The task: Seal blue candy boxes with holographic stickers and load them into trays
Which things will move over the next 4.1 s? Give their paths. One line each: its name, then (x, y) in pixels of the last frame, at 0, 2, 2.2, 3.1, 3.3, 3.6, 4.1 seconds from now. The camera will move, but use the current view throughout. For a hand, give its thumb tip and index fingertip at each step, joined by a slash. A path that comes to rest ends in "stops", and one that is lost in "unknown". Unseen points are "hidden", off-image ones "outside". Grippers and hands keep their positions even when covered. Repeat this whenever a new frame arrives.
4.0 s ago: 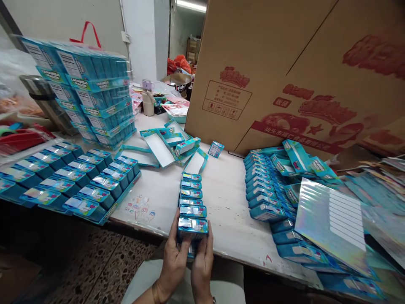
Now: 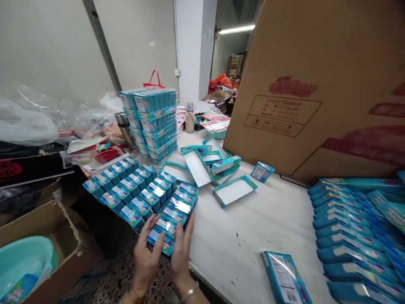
teal tray of candy boxes: (174, 220) (176, 211) stops
small stack of blue candy boxes: (163, 235) (167, 224) (167, 224) (167, 224) (167, 224) (167, 224) hidden
blue candy box: (262, 172) (244, 238) (247, 255) (241, 256) (244, 265) (248, 269) (250, 266)
blue candy box: (286, 278) hidden (321, 278) (244, 239) (249, 249) (251, 251) (253, 250)
teal cardboard tray: (235, 191) (235, 191) (235, 191) (240, 232) (246, 239) (247, 239) (257, 243)
left hand: (163, 233)/(157, 216) (243, 240)/(245, 233) (247, 262)/(249, 254) (233, 268)/(228, 229) (240, 273)/(232, 234) (239, 282)/(230, 233) (390, 279)/(365, 241)

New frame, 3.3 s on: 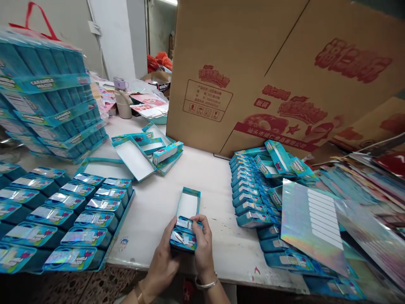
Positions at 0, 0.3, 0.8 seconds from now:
left hand: (182, 248)/(174, 218) (181, 256)/(173, 217) (258, 206)/(251, 188)
right hand: (193, 220)/(192, 221) (205, 225)/(203, 215) (258, 225)/(268, 222)

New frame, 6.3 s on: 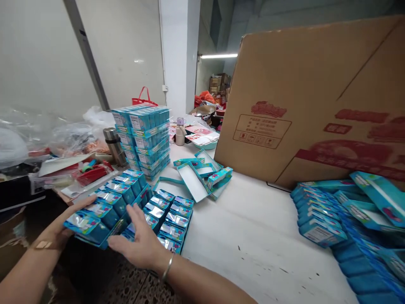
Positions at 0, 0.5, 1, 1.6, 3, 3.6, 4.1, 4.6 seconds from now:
teal cardboard tray: (192, 181) (206, 194) (255, 267) stops
long row of blue candy boxes: (315, 215) (315, 215) (315, 215) (316, 213) (300, 249) (310, 258) (258, 253) (262, 254)
blue candy box: hidden hidden hidden hidden (311, 220) (313, 221) (302, 228) (302, 228)
blue candy box: hidden hidden hidden hidden (311, 213) (307, 212) (300, 217) (300, 217)
right hand: (108, 242)/(132, 205) (217, 219)/(213, 217) (329, 280)/(329, 267) (323, 225)/(340, 224) (372, 279)/(339, 253) (360, 260)/(333, 237) unknown

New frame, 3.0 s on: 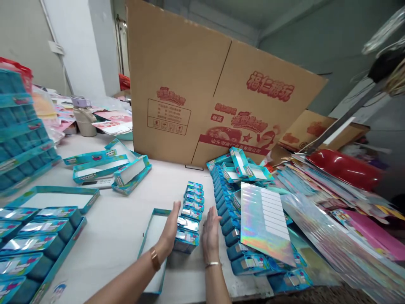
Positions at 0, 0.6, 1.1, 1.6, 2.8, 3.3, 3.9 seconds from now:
long row of blue candy boxes: (190, 216) (191, 221) (149, 238) (156, 236) (156, 236) (156, 236) (156, 230)
blue candy box: (194, 192) (191, 192) (185, 201) (185, 201) (189, 197) (156, 301) (140, 279)
left hand: (175, 197)/(181, 196) (178, 196)/(191, 193) (129, 209)/(154, 204) (129, 208)/(145, 203) (133, 255)/(137, 217) (135, 265)/(138, 238) (132, 285)/(131, 251)
right hand: (220, 218)/(213, 208) (208, 211)/(204, 199) unknown

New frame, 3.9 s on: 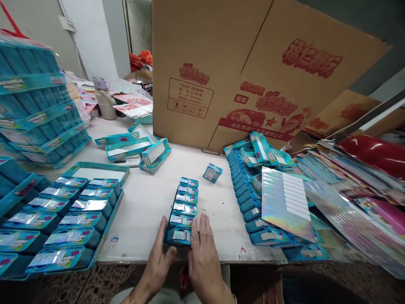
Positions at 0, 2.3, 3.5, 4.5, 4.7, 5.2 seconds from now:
holographic sticker sheet: (286, 203) (286, 203) (286, 203) (286, 203) (291, 195) (289, 191)
teal cardboard tray: (183, 215) hidden (72, 192) stops
long row of blue candy boxes: (185, 203) hidden (72, 184) stops
blue candy box: (212, 173) (217, 172) (150, 208) (196, 227) (205, 230) (209, 238)
teal cardboard tray: (154, 153) (154, 153) (196, 203) (208, 214) stops
left hand: (173, 241)/(166, 217) (219, 173)/(216, 160) (157, 209)/(147, 202) unknown

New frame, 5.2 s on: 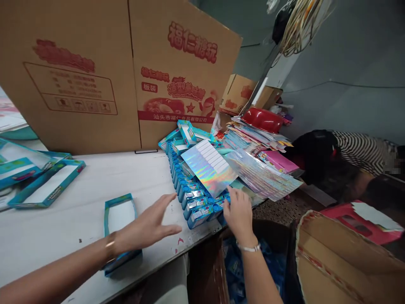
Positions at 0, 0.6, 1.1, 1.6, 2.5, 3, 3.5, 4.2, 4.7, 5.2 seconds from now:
holographic sticker sheet: (209, 167) (209, 167) (209, 167) (209, 167) (209, 167) (209, 167) (209, 167) (205, 169) (154, 172) (106, 211)
blue candy box: (123, 263) (123, 263) (123, 263) (123, 263) (123, 263) (124, 266) (94, 269) (89, 282) (85, 294) (85, 294)
teal cardboard tray: (121, 228) (121, 228) (121, 228) (121, 228) (121, 228) (115, 241) (95, 245) (88, 267) stops
handful of blue candy boxes: (196, 210) (198, 209) (198, 207) (141, 190) (107, 234) (109, 233) (91, 237) stops
blue candy box: hidden (233, 208) (231, 212) (227, 232) (104, 206) (106, 208) (100, 213) (103, 217) stops
left hand: (177, 224)/(177, 192) (199, 234)/(196, 195) (199, 225)/(198, 193) (142, 212)/(140, 171) (91, 241)/(85, 218) (93, 227)/(101, 211) (80, 222)/(98, 213) (88, 184)/(96, 185) (162, 152)/(163, 157) (127, 156)/(131, 169)
right hand: (226, 200)/(225, 186) (203, 223)/(200, 203) (239, 219)/(231, 198) (230, 237)/(231, 223) (108, 213)/(103, 200) (111, 208)/(108, 205) (117, 213)/(116, 203) (228, 167)/(228, 167) (176, 161)/(168, 156) (150, 167)/(135, 158)

